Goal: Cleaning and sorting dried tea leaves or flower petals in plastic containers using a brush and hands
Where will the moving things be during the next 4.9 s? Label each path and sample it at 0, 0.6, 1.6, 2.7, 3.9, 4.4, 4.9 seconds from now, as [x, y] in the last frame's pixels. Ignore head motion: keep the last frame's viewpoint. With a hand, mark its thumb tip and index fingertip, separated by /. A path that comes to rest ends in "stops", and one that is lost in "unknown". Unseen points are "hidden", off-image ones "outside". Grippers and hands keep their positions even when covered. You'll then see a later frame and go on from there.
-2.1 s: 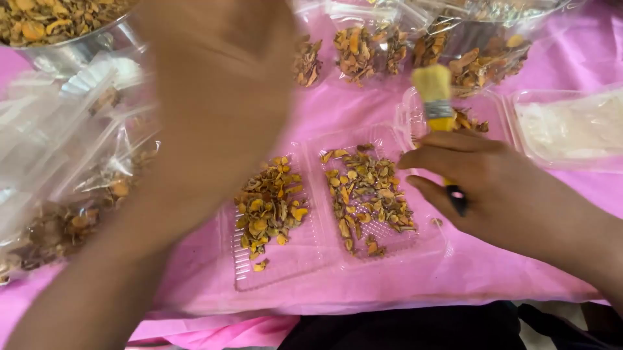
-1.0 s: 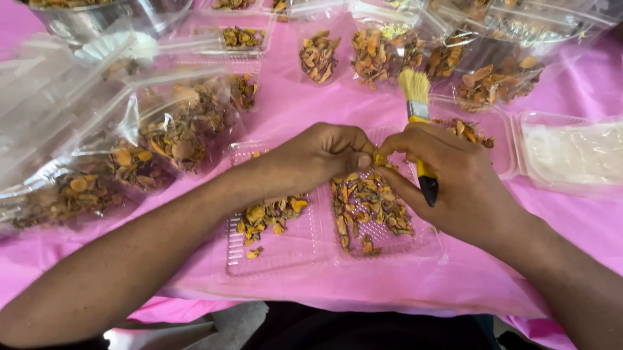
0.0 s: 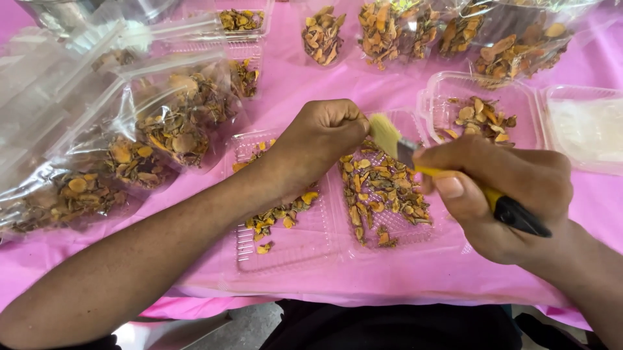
yellow-handled paintbrush: [453, 177] [429, 131] [430, 127] [452, 129] [473, 194] [481, 323] [462, 222]
small orange-brown dried slice: [381, 133] [397, 137] [393, 138] [396, 155] [376, 128] [369, 122] [359, 124]
left hand: [366, 129]/[369, 141] [386, 138]/[386, 156] [392, 146]/[397, 157] [389, 149]/[394, 163] [369, 130]/[371, 139] [369, 118]/[345, 132] [368, 125]/[369, 129]
right hand: [476, 162]/[439, 149] [395, 146]/[398, 144] [398, 143]/[399, 126] [408, 171]/[402, 161] [487, 211]/[447, 196] [564, 223]/[536, 219] unknown

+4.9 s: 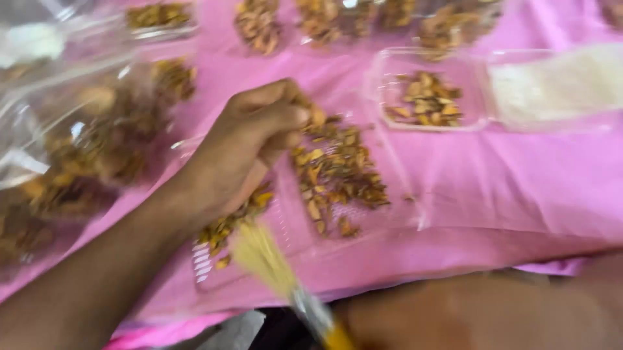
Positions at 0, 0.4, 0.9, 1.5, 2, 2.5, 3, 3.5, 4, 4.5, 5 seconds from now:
yellow-handled paintbrush: [429, 208] [398, 103] [427, 101] [460, 187] [434, 67] [399, 104] [385, 112] [384, 113] [404, 119] [457, 142] [387, 109]
small orange-brown dried slice: [316, 117] [352, 130] [342, 112] [341, 101] [346, 121] hidden hidden hidden hidden hidden hidden
small yellow dried slice: hidden hidden hidden hidden hidden hidden hidden [353, 142] [355, 128] [335, 116] [343, 120]
left hand: [325, 116]/[327, 120] [343, 136]/[340, 137] [342, 125]/[331, 136] [334, 112]/[344, 120] [345, 123]/[343, 134] [308, 141]/[310, 147] [320, 138]/[318, 151] [339, 143]/[337, 153] [353, 133]/[351, 147] [331, 117]/[315, 137] [342, 120]/[319, 139]

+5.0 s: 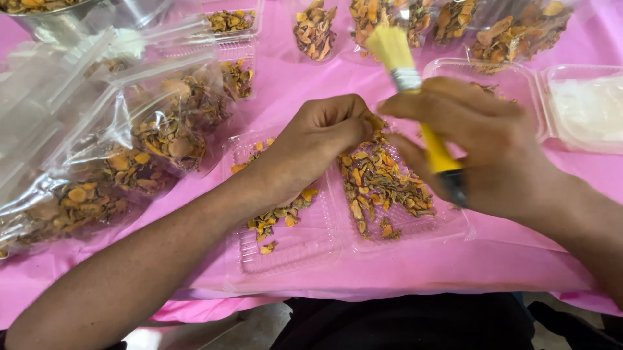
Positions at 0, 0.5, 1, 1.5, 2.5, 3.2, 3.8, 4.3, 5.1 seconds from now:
yellow-handled paintbrush: [422, 112] [434, 125] [491, 116] [451, 99] [406, 146] [428, 120] [485, 126] [501, 92] [458, 115]
small yellow dried slice: [375, 122] [390, 125] [392, 125] [394, 125] hidden hidden hidden hidden hidden
small brown dried slice: hidden hidden hidden hidden hidden [385, 147] [383, 137] [381, 129] [383, 127]
left hand: [373, 122]/[351, 140] [386, 133]/[373, 146] [365, 119]/[342, 132] [385, 130]/[367, 147] [349, 149]/[347, 154] [383, 152]/[398, 155] [366, 142]/[370, 148] [369, 138]/[366, 146] [380, 135]/[364, 146]
right hand: [409, 122]/[394, 110] [389, 133]/[391, 119] [483, 106]/[448, 102] [432, 92]/[413, 94] [386, 190]/[389, 190] [396, 160]/[391, 154] [484, 128]/[443, 132] [472, 89]/[442, 106] [410, 124]/[406, 122]

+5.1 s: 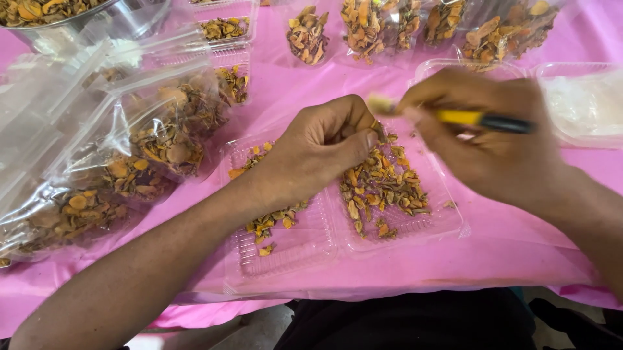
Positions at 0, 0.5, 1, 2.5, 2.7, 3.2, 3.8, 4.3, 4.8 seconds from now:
yellow-handled paintbrush: [450, 115] [502, 122] [432, 116] [423, 122] [428, 121] [432, 131] [483, 130] [488, 137] [423, 128]
small brown dried slice: [378, 128] [375, 121] [392, 137] hidden hidden hidden hidden hidden hidden
round yellow-brown dried slice: hidden hidden hidden hidden [383, 153] [382, 141] [371, 122] [375, 124] [380, 126]
left hand: [375, 136]/[360, 147] [368, 118]/[355, 133] [383, 141]/[378, 150] [343, 154]/[351, 151] [367, 146]/[364, 157] [374, 147]/[368, 156] [364, 122]/[358, 136] [360, 123]/[347, 134] [371, 131]/[370, 140]
right hand: [404, 125]/[400, 123] [500, 96]/[468, 90] [402, 122]/[404, 119] [402, 166]/[403, 163] [390, 154]/[394, 154] [394, 151]/[388, 156] [482, 126]/[441, 141] [460, 118]/[433, 134] [387, 147]/[388, 135]

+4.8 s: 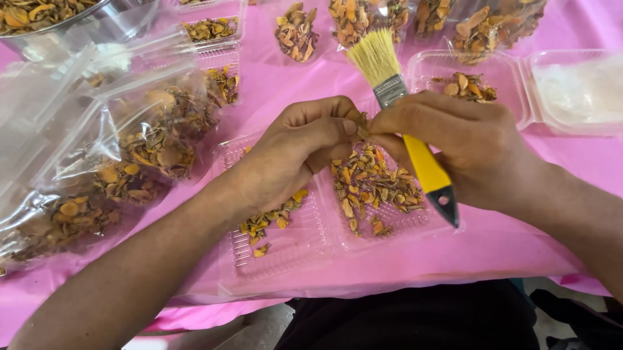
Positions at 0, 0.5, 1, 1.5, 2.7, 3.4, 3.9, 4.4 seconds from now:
yellow-handled paintbrush: [407, 126] [470, 117] [488, 140] [418, 124] [372, 122] [385, 121] [405, 115] [477, 103]
round yellow-brown dried slice: [363, 126] [373, 129] [357, 114] [370, 128] hidden hidden hidden hidden
dark brown dried slice: hidden hidden hidden hidden hidden [350, 141] [362, 133] [356, 117]
left hand: [355, 131]/[354, 141] [367, 143]/[358, 156] [350, 124]/[331, 146] [359, 137]/[349, 155] [323, 151]/[326, 138] [327, 145]/[332, 148] [361, 134]/[363, 144] [352, 124]/[335, 138]
right hand: [372, 147]/[372, 135] [406, 119]/[402, 110] [449, 126]/[429, 100] [396, 106]/[386, 97] [396, 156]/[349, 152] [396, 149]/[379, 158] [371, 130]/[365, 126] [418, 92]/[404, 76]

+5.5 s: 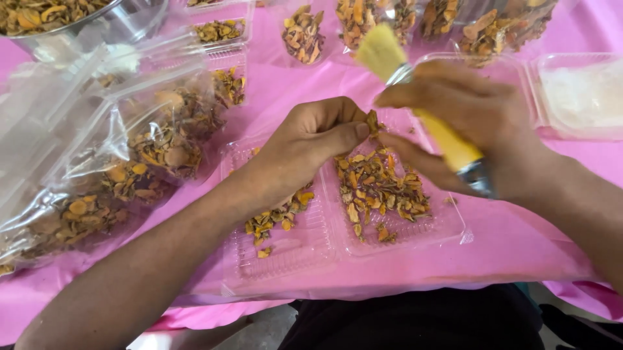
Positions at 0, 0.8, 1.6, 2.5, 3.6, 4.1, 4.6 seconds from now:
yellow-handled paintbrush: [428, 112] [486, 104] [474, 88] [393, 124] [403, 124] [423, 111] [486, 106]
dark brown dried slice: [372, 122] [365, 114] [362, 103] hidden hidden hidden hidden
small orange dried slice: hidden hidden hidden hidden [371, 128] [366, 124] [358, 113]
left hand: [363, 128]/[363, 139] [362, 124]/[361, 131] [355, 109]/[358, 106] [323, 147]/[336, 133] [350, 134]/[356, 141] [361, 125]/[358, 140] [351, 113]/[339, 130]
right hand: [407, 108]/[390, 99] [414, 107]/[401, 99] [431, 70]/[408, 72] [425, 153]/[369, 146] [390, 134]/[373, 132] [380, 119]/[383, 121] [455, 97]/[437, 51]

